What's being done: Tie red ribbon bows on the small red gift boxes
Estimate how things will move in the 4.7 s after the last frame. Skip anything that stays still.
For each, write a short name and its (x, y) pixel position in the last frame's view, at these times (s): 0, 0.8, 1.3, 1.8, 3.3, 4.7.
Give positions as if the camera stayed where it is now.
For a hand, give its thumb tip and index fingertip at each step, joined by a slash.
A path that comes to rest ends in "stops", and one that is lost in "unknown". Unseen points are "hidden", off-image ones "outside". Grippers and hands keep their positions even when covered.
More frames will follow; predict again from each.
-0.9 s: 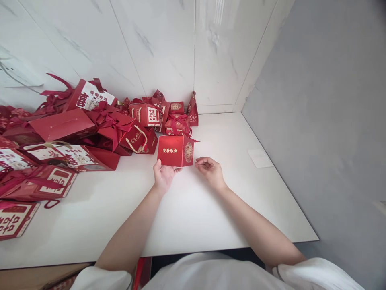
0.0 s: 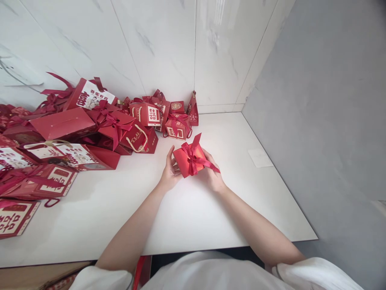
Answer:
red gift box with round gold emblem and bow: (191, 160) (184, 156) (180, 160) (180, 159) (186, 161) (188, 160)
left hand: (188, 173)/(173, 147) (167, 156)/(175, 150) (173, 161)/(178, 156) (174, 163)/(177, 156) (168, 160)/(175, 148) (176, 168)/(167, 145)
right hand: (204, 162)/(200, 148) (194, 169)/(198, 154) (193, 173)/(192, 161) (193, 171)/(193, 162) (190, 174)/(203, 147) (186, 175)/(193, 155)

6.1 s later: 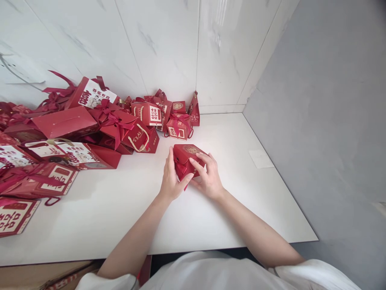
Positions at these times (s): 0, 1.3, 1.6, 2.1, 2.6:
left hand: (192, 174)/(171, 148) (178, 165)/(177, 150) (176, 163)/(175, 148) (177, 167)/(182, 155) (178, 167)/(182, 155)
right hand: (187, 176)/(191, 159) (186, 176)/(201, 150) stops

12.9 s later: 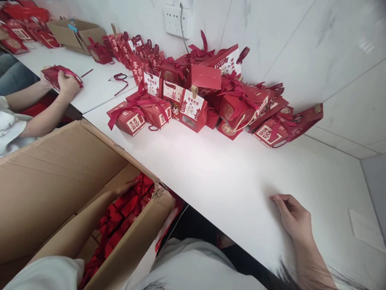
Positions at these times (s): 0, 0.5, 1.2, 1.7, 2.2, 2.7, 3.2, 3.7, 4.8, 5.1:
red gift box with double-happiness label and bow: (271, 131) (271, 131) (274, 123) (275, 174) (273, 174) (272, 177) (269, 176) (271, 170) (280, 169) (280, 169)
right hand: (275, 197)/(274, 199) (277, 179)/(275, 182) (270, 130)/(293, 114) (289, 185)/(304, 156) (305, 178)/(297, 182) (310, 183)/(303, 182) (298, 182)/(290, 173) (283, 186)/(304, 163) (273, 186)/(314, 165) (274, 185)/(317, 164)

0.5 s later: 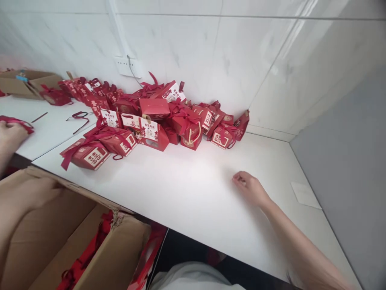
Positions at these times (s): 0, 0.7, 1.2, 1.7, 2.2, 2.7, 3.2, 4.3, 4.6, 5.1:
red gift box with double-happiness label and bow: (224, 136) (223, 133) (228, 174) (228, 175) (226, 177) (225, 177) (225, 172) (230, 169) stops
right hand: (234, 178)/(235, 181) (220, 139)/(233, 124) (236, 181)/(240, 155) (245, 172)/(244, 176) (247, 174)/(244, 175) (241, 176)/(235, 170) (233, 183)/(239, 160) (227, 185)/(244, 160) stops

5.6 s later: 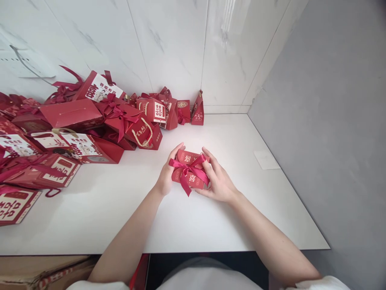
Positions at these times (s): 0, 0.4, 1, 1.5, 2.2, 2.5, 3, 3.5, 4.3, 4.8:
red gift box with double-happiness label and bow: (190, 169) (196, 160) (198, 158) (197, 158) (196, 160) (195, 162) (195, 162) (196, 163) (196, 163) (197, 156)
left hand: (175, 158)/(181, 145) (182, 162)/(177, 157) (184, 162)/(183, 170) (187, 171)/(185, 175) (188, 177)/(185, 179) (170, 170)/(171, 170) (192, 167)/(193, 150) (198, 171)/(197, 155) (185, 174)/(188, 155) (188, 165)/(185, 151)
right hand: (192, 188)/(199, 155) (197, 174)/(202, 151) (198, 172)/(203, 149) (197, 175)/(205, 147) (198, 176)/(205, 149) (200, 174)/(203, 152) (207, 164)/(204, 154) (207, 163)/(205, 149) (202, 181)/(206, 149) (206, 163)/(203, 150)

